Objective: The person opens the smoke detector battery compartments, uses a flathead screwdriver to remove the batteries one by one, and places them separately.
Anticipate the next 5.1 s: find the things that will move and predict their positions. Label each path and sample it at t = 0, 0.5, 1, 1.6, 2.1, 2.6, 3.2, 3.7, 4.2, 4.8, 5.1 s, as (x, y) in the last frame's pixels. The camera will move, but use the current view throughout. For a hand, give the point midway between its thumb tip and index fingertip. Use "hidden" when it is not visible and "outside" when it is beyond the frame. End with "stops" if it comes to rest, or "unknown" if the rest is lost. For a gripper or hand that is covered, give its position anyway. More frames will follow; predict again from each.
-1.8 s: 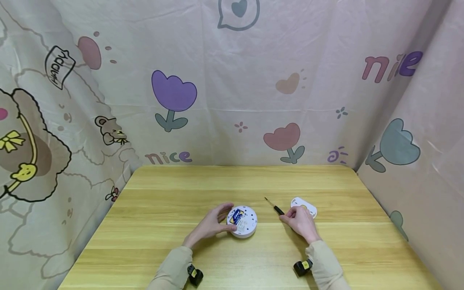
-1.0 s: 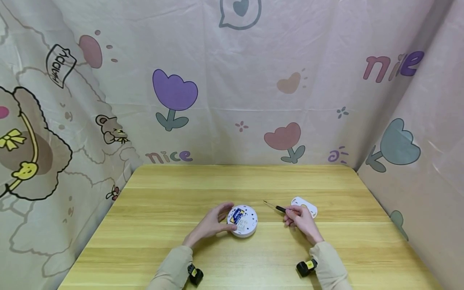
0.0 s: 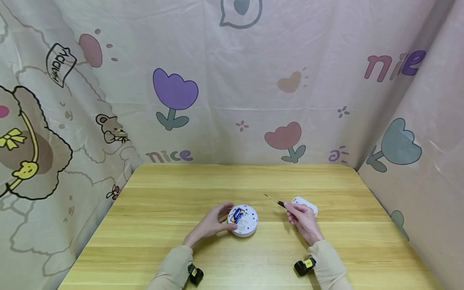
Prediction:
black and orange flathead screwdriver: (281, 204) (279, 203) (277, 204) (278, 205) (279, 206) (278, 205) (275, 205) (273, 206) (271, 206) (267, 206) (266, 206)
right hand: (282, 207) (280, 208) (278, 208) (278, 209) (279, 209) (278, 209) (275, 208) (273, 208) (270, 209) (266, 209) (264, 209)

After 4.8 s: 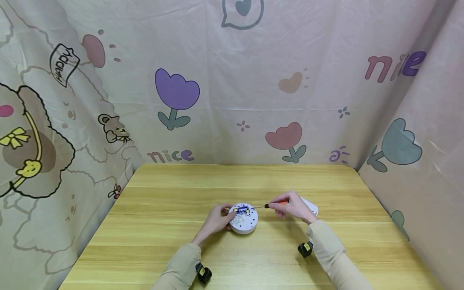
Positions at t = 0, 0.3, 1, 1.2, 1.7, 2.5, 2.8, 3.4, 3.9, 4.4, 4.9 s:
black and orange flathead screwdriver: (268, 205) (267, 205) (262, 204) (261, 205) (258, 205) (260, 205) (262, 206) (265, 207) (264, 206) (269, 208) (270, 210)
right hand: (267, 209) (265, 209) (258, 207) (256, 207) (254, 208) (257, 208) (261, 208) (264, 209) (263, 209) (268, 211) (269, 213)

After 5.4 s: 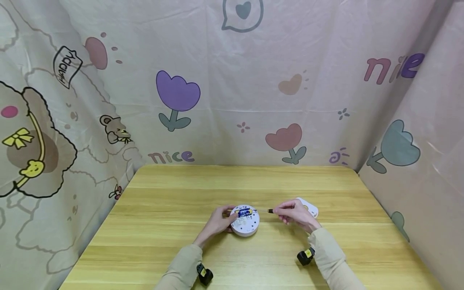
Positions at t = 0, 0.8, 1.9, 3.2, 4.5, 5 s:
blue and gold battery: (244, 211) (244, 211) (250, 212) (253, 219) (249, 220) (249, 220)

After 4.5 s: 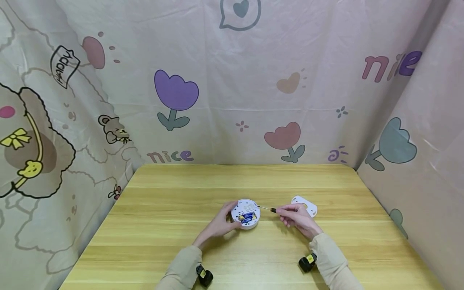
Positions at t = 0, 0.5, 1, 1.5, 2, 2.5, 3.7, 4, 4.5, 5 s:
black and orange flathead screwdriver: (274, 210) (274, 210) (275, 211) (273, 213) (270, 212) stops
right hand: (274, 214) (274, 213) (275, 214) (273, 216) (268, 215) (265, 214) (262, 213) (263, 213) (262, 214) (266, 213)

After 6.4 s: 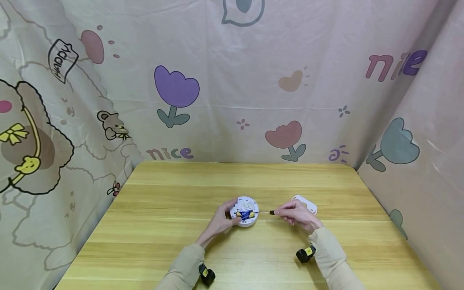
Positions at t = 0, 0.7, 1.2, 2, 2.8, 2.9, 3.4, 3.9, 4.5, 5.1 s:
black and orange flathead screwdriver: (273, 213) (275, 214) (277, 210) (279, 205) (276, 206) (276, 206) (270, 207) stops
right hand: (272, 216) (275, 217) (277, 214) (279, 210) (275, 213) (274, 213) (269, 216) (268, 216) (268, 212) (257, 214)

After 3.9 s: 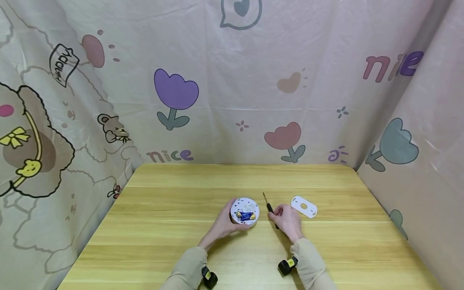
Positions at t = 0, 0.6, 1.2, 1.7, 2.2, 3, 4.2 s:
right hand: (268, 217) (268, 213) (257, 215) (246, 219) (247, 221) (248, 220) (251, 217)

